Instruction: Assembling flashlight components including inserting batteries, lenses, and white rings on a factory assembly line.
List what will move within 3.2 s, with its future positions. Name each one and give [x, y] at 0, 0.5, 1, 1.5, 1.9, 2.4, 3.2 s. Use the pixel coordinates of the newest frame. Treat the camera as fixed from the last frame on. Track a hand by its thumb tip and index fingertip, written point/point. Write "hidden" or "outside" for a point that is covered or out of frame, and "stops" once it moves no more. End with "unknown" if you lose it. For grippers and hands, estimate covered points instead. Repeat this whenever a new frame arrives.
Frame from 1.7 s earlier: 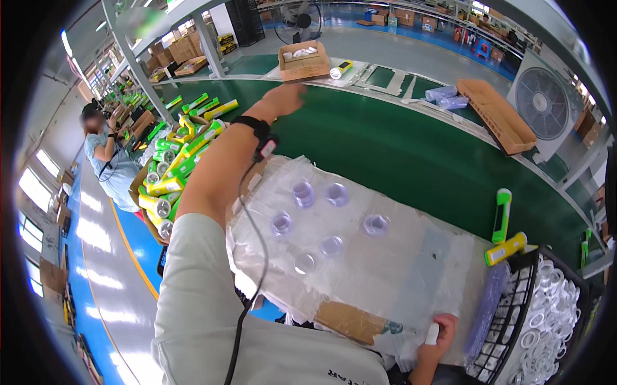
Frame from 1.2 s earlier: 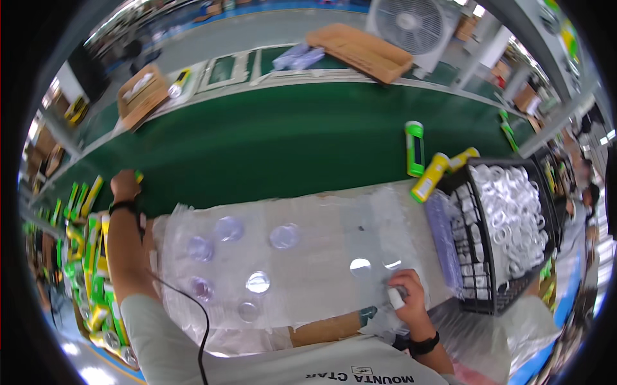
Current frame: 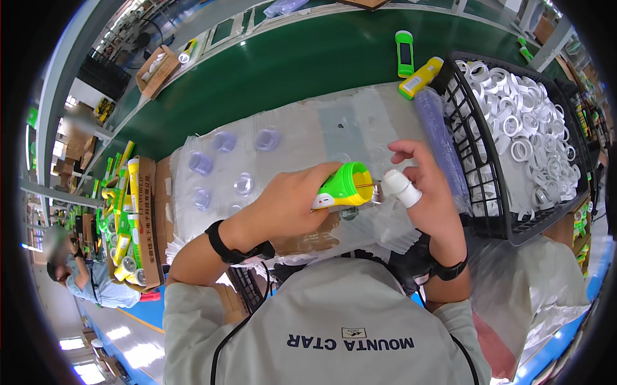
green and yellow flashlight: [333, 191] [375, 226] [362, 190] [331, 202] [326, 217] [329, 219] [336, 211]
clear round lens: hidden hidden hidden hidden hidden [391, 161] [350, 210]
left hand: [327, 207]/[339, 166] [370, 251]/[380, 197] [373, 215]/[383, 152] [349, 230]/[344, 170] [336, 242]/[342, 193] [340, 247]/[343, 197] [346, 237]/[350, 188]
right hand: [386, 180]/[391, 146] [409, 216]/[468, 128] [354, 255]/[368, 162] [310, 257]/[308, 184] [373, 171]/[378, 140] [385, 156]/[388, 151] [333, 201]/[337, 162]

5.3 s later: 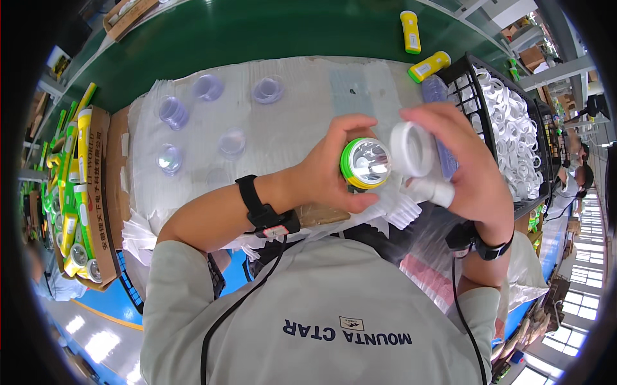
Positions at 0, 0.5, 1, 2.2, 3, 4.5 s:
green and yellow flashlight: [360, 165] [357, 176] [364, 171] [388, 163] [405, 197] [404, 183]
clear round lens: [369, 161] [382, 167] [393, 159] hidden hidden hidden
white plastic ring: [412, 149] [382, 168] [400, 158] [430, 147] [452, 183] [447, 174]
left hand: [372, 202]/[371, 126] [362, 190]/[388, 152] [363, 189]/[391, 169] [385, 192]/[402, 148] [380, 236]/[405, 199] [389, 198]/[402, 160]
right hand: [411, 183]/[407, 116] [403, 183]/[372, 138] [380, 192]/[387, 132] [390, 168]/[403, 124] [406, 230]/[418, 160] [396, 215]/[418, 141]

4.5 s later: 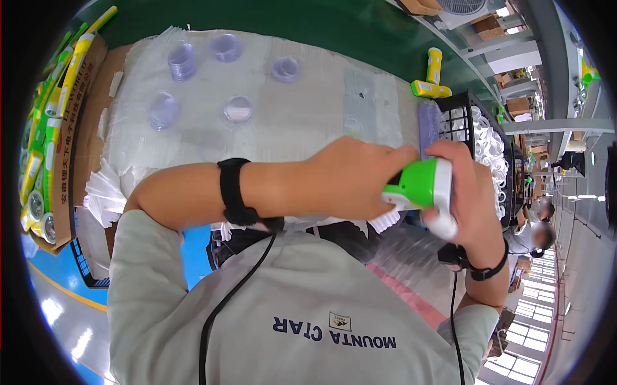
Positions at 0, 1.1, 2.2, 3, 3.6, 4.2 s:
green and yellow flashlight: [407, 186] [410, 209] [382, 34] [393, 44] [418, 47] [418, 47]
white plastic ring: [443, 185] [453, 206] [412, 35] [418, 47] [438, 51] [438, 51]
left hand: [390, 198]/[408, 165] [389, 234]/[412, 205] [362, 44]/[364, 20] [362, 55]/[370, 32] [372, 115]/[372, 101] [327, 124]/[333, 111]
right hand: [407, 211]/[434, 151] [433, 236]/[437, 171] [400, 230]/[407, 218] [445, 192]/[440, 187] [480, 194]/[477, 182] [482, 195]/[477, 178]

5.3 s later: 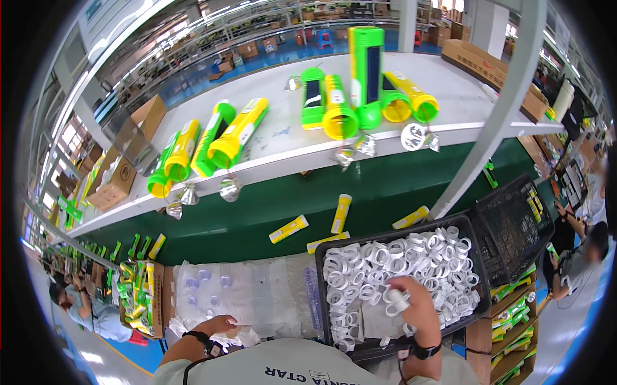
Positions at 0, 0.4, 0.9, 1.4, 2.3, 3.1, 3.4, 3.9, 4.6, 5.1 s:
open flashlight with dangling reflector: [238, 132] [238, 132] [238, 132] [244, 115] [289, 108] stops
thin metal blade: hidden hidden hidden hidden hidden hidden hidden [81, 214] [90, 207] [88, 230]
left hand: [235, 327]/[236, 323] [242, 341]/[244, 339] [243, 342]/[243, 340] [244, 334]/[245, 331] [236, 333]/[236, 330] [236, 332]/[236, 328] [236, 334]/[235, 330] [228, 331]/[229, 326] [103, 210]/[99, 205] [95, 231]/[88, 223]
right hand: [391, 294]/[389, 283] [276, 132]/[272, 100] [218, 164]/[209, 128] [248, 141]/[232, 123] [199, 199]/[208, 167] [186, 191]/[177, 162] [174, 192]/[168, 157] [168, 185]/[156, 159] [191, 287]/[182, 277] [209, 282]/[198, 274]

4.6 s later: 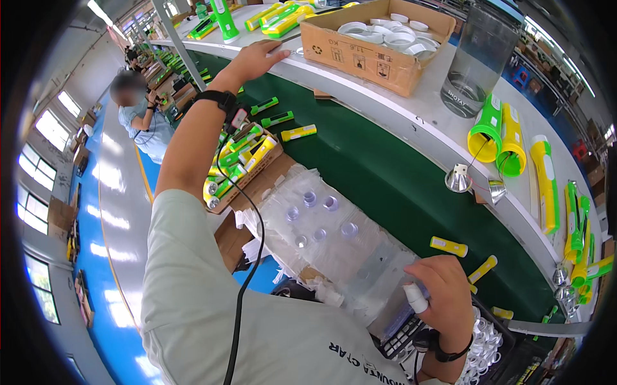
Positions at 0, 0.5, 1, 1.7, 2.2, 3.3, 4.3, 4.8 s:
thin metal blade: [288, 38] [278, 68] [339, 289] [341, 307] [349, 347] hidden hidden [326, 382]
left hand: [283, 54]/[277, 44] [259, 68]/[253, 52] [324, 256]/[338, 221] [270, 293]/[270, 291] [287, 285]/[292, 282] [335, 280]/[338, 279] [319, 384]/outside [352, 383]/outside
right hand: [410, 285]/[413, 270] [420, 285]/[423, 273] [369, 291]/[374, 281] [328, 310]/[329, 309] [330, 341]/[333, 339] [341, 361]/[345, 363] outside [335, 382]/[341, 380]

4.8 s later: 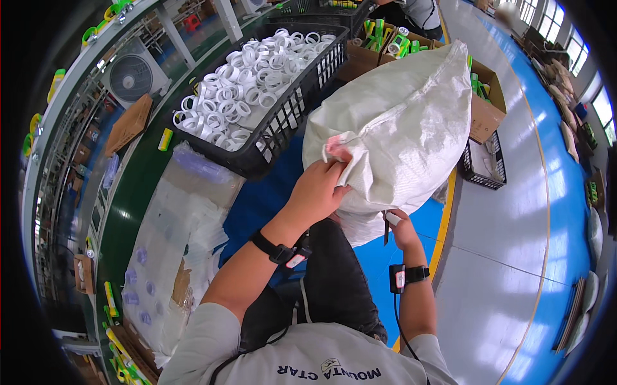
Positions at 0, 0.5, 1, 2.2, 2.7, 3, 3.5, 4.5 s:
thin metal blade: [387, 229] [380, 223] [458, 207] hidden hidden hidden hidden hidden
large white woven sack: [395, 140] [377, 131] [404, 141] [380, 222] stops
clear round lens: hidden hidden hidden hidden [270, 264] [268, 267] [265, 271] [287, 269]
left hand: [346, 189]/[345, 163] [319, 185]/[313, 168] [334, 199]/[333, 191] [277, 269]/[275, 265] [275, 280]/[270, 275] [270, 265]/[261, 257] [268, 270]/[257, 265] [286, 267]/[287, 268]
right hand: [386, 216]/[380, 210] [374, 212]/[369, 207] [468, 198]/[460, 191] [484, 206]/[480, 204] [408, 281]/[407, 279] [354, 266]/[357, 266] [354, 268]/[357, 268] [358, 261]/[361, 260]

